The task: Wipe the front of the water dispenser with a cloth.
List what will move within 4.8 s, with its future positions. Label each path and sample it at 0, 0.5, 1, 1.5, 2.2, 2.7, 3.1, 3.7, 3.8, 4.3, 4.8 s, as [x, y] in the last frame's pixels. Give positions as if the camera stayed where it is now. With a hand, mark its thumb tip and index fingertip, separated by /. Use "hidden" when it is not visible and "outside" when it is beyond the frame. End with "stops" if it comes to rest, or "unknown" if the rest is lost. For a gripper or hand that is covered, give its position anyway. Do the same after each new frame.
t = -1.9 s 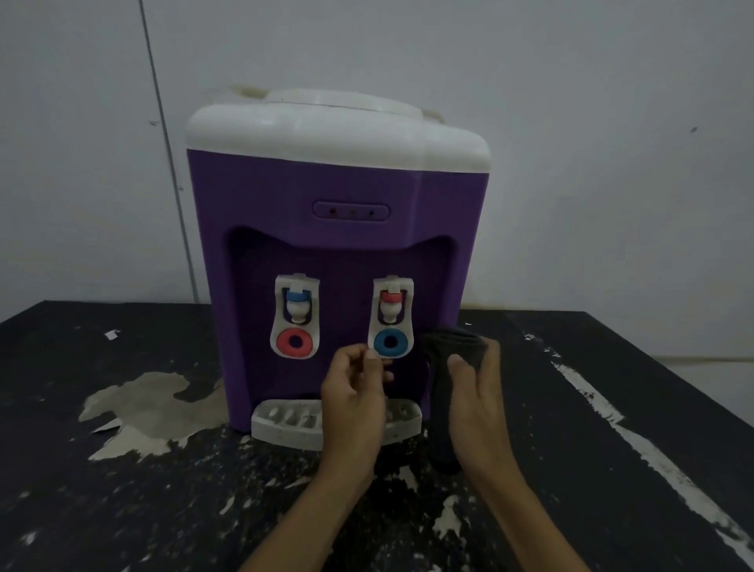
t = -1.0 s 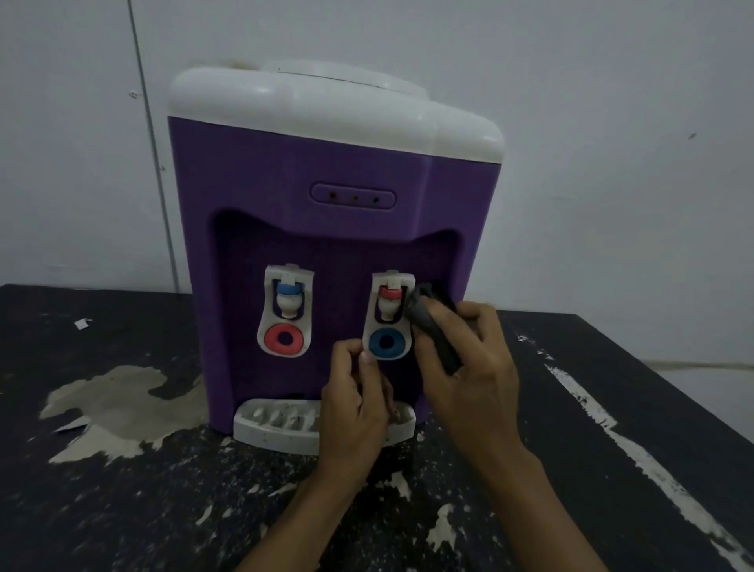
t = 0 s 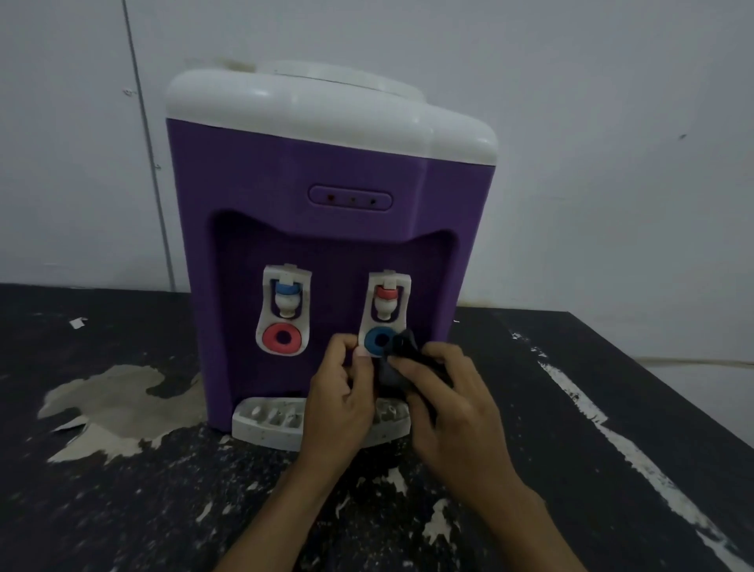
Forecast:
dark grey cloth: [408, 361] [425, 338] [414, 332] [418, 304] [423, 286] [408, 289] [398, 360] [384, 351] [388, 358] [381, 368] [412, 359]
left hand: [365, 344]/[377, 352] [366, 345]/[378, 352] [366, 345]/[376, 352] [364, 346]/[374, 354] [365, 346]/[373, 354] [364, 346]/[374, 357] [348, 353]/[376, 354] [346, 354]/[377, 352] [346, 357]/[376, 352] stops
right hand: [414, 390]/[401, 354] [418, 362]/[414, 326] [406, 362]/[405, 317] [395, 325]/[411, 278] [405, 293]/[412, 260] [392, 297]/[394, 258] [387, 382]/[381, 340] [371, 375]/[368, 332] [380, 378]/[377, 338] [370, 387]/[369, 348] [393, 374]/[397, 335]

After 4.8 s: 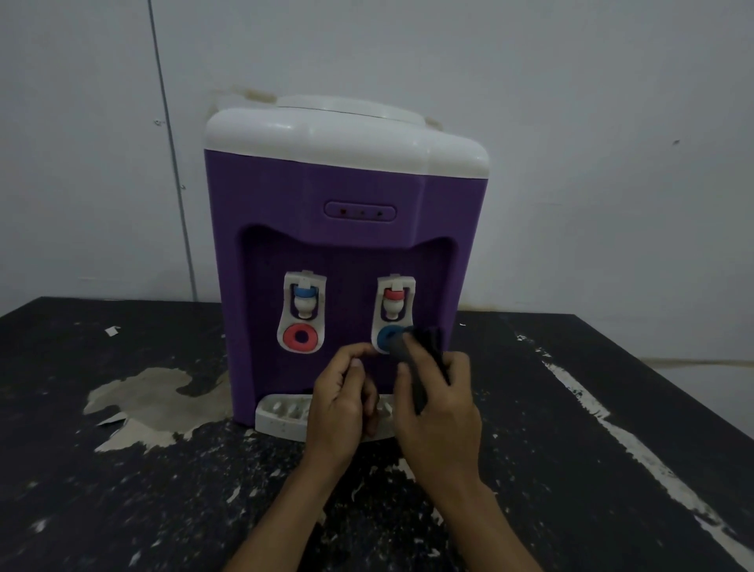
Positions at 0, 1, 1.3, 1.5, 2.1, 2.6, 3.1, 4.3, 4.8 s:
dark grey cloth: [418, 355] [408, 333] [391, 308] [398, 317] [411, 332] [411, 334] [400, 337] [418, 323] [423, 316]
left hand: [357, 358]/[383, 350] [376, 343]/[381, 350] [375, 346]/[386, 350] [377, 344]/[387, 351] [376, 344]/[383, 356] stops
right hand: [401, 369]/[404, 333] [395, 347]/[400, 313] [380, 329]/[378, 298] [387, 333]/[385, 307] [404, 349]/[401, 324] [404, 346]/[404, 318] [391, 349]/[393, 322] [405, 337]/[415, 306] [411, 332]/[415, 298]

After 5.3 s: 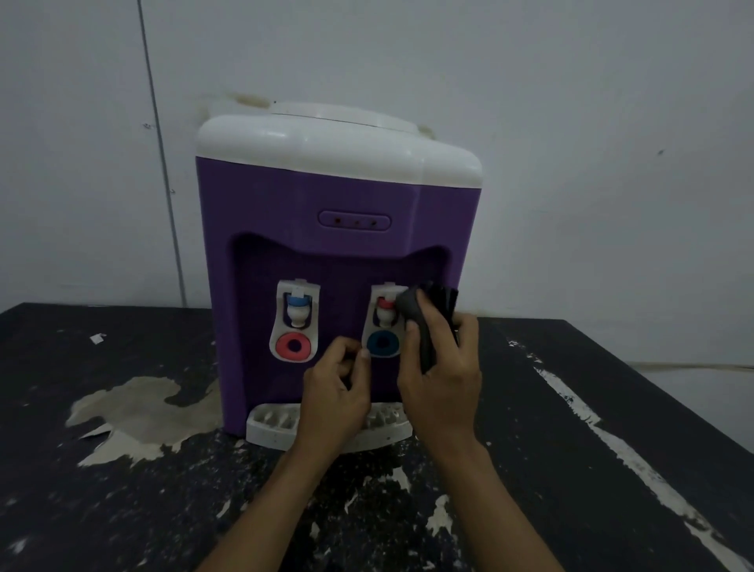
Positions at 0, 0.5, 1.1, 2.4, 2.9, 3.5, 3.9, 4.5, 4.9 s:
dark grey cloth: [426, 311] [395, 305] [386, 295] [379, 353] [331, 291] [332, 302] [324, 359] [311, 349] [292, 360]
left hand: [366, 348]/[370, 360] [369, 351]/[374, 360] [368, 353]/[374, 361] [302, 381]/[281, 425] [271, 361]/[282, 359] [273, 359]/[287, 366] [273, 358]/[288, 365] [268, 362]/[285, 360] [265, 368]/[283, 358]
right hand: [412, 326]/[419, 292] [384, 323]/[385, 288] [374, 307]/[375, 282] [366, 373]/[366, 334] [325, 313]/[326, 270] [327, 323]/[329, 288] [314, 379]/[315, 345] [295, 361]/[300, 330] [283, 376]/[284, 344]

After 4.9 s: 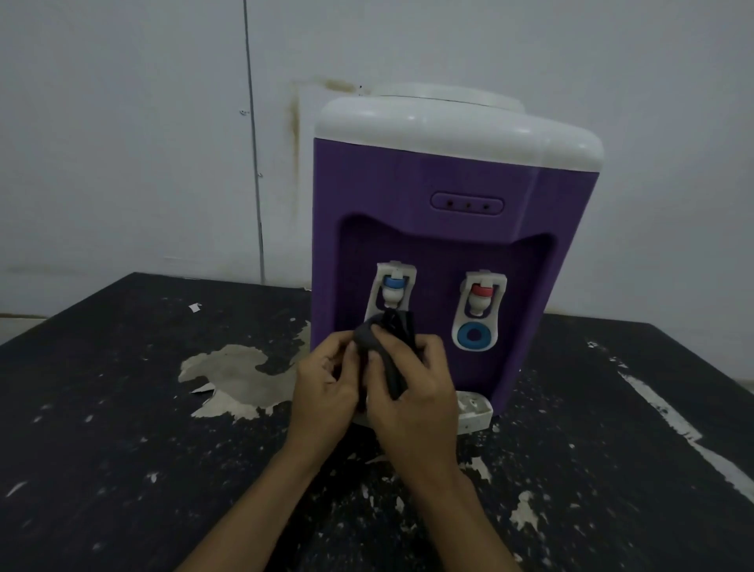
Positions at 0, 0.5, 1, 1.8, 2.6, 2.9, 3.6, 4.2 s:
dark grey cloth: [386, 341] [409, 349] [385, 333] [377, 283] [386, 266] [424, 286] [406, 336] [408, 325]
left hand: [357, 346]/[375, 338] [357, 342]/[374, 342] [368, 351]/[376, 338] [368, 343]/[374, 346] [366, 339]/[374, 346] stops
right hand: [377, 355]/[379, 324] [391, 361]/[397, 329] [376, 355]/[374, 318] [374, 308]/[370, 278] [376, 277]/[378, 250] [415, 288]/[424, 261] [391, 348]/[399, 315] [396, 334]/[403, 306]

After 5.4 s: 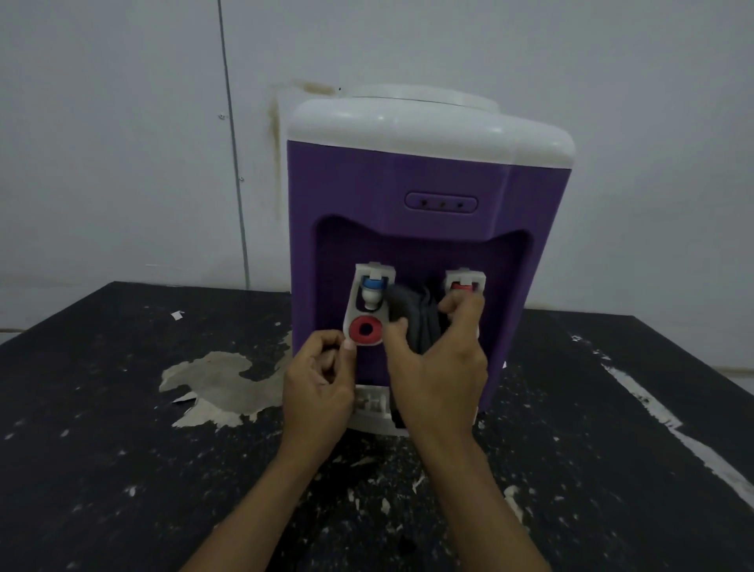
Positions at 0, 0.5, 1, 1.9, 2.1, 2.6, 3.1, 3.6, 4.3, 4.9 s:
dark grey cloth: [418, 316] [419, 282] [418, 270] [370, 364] [335, 364] [314, 350] [310, 267] [315, 270] [338, 376] [435, 367]
left hand: [350, 339]/[357, 348] [348, 339]/[356, 349] [347, 338]/[354, 348] [283, 359]/[293, 341] [283, 360]/[292, 339] [280, 367]/[291, 347] [298, 370]/[293, 356] [307, 370]/[295, 357] [313, 361]/[299, 348] [315, 365]/[301, 352]
right hand: [400, 316]/[433, 309] [401, 322]/[408, 282] [404, 301]/[409, 273] [355, 377]/[350, 377] [329, 374]/[322, 379] [295, 343]/[326, 309] [303, 252]/[322, 231] [310, 261]/[339, 228] [330, 402]/[325, 387] [438, 375]/[433, 357]

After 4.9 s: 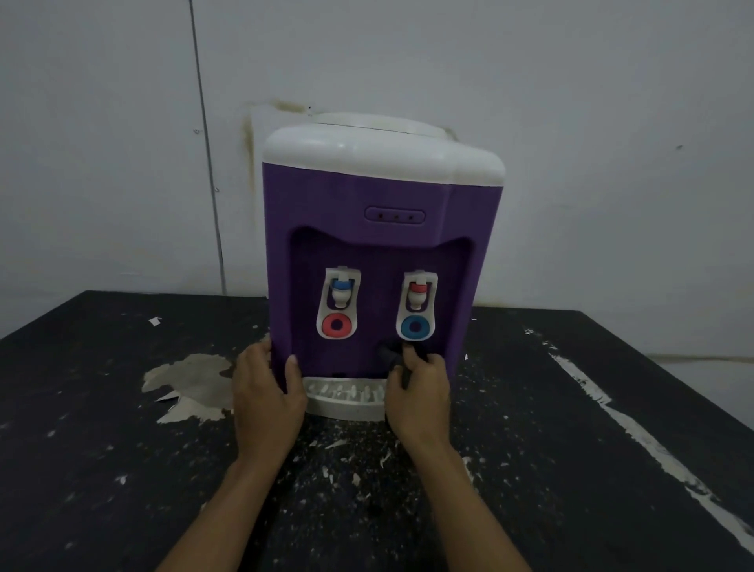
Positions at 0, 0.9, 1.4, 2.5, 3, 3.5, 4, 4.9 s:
dark grey cloth: [399, 357] [454, 277] [461, 268] [451, 350] [440, 349] [446, 370] [409, 361] [416, 365]
left hand: [292, 359]/[279, 348] [292, 360]/[279, 352] [291, 360]/[278, 351] [297, 369]/[273, 360] [298, 375]/[275, 369] [300, 379]/[274, 373] [300, 381]/[273, 375] [305, 386]/[275, 376]
right hand: [402, 364]/[398, 349] [444, 279]/[452, 254] [455, 275]/[457, 251] [448, 353]/[454, 324] [434, 353]/[442, 325] [447, 377]/[452, 374] [402, 359]/[414, 345] [421, 362]/[428, 355]

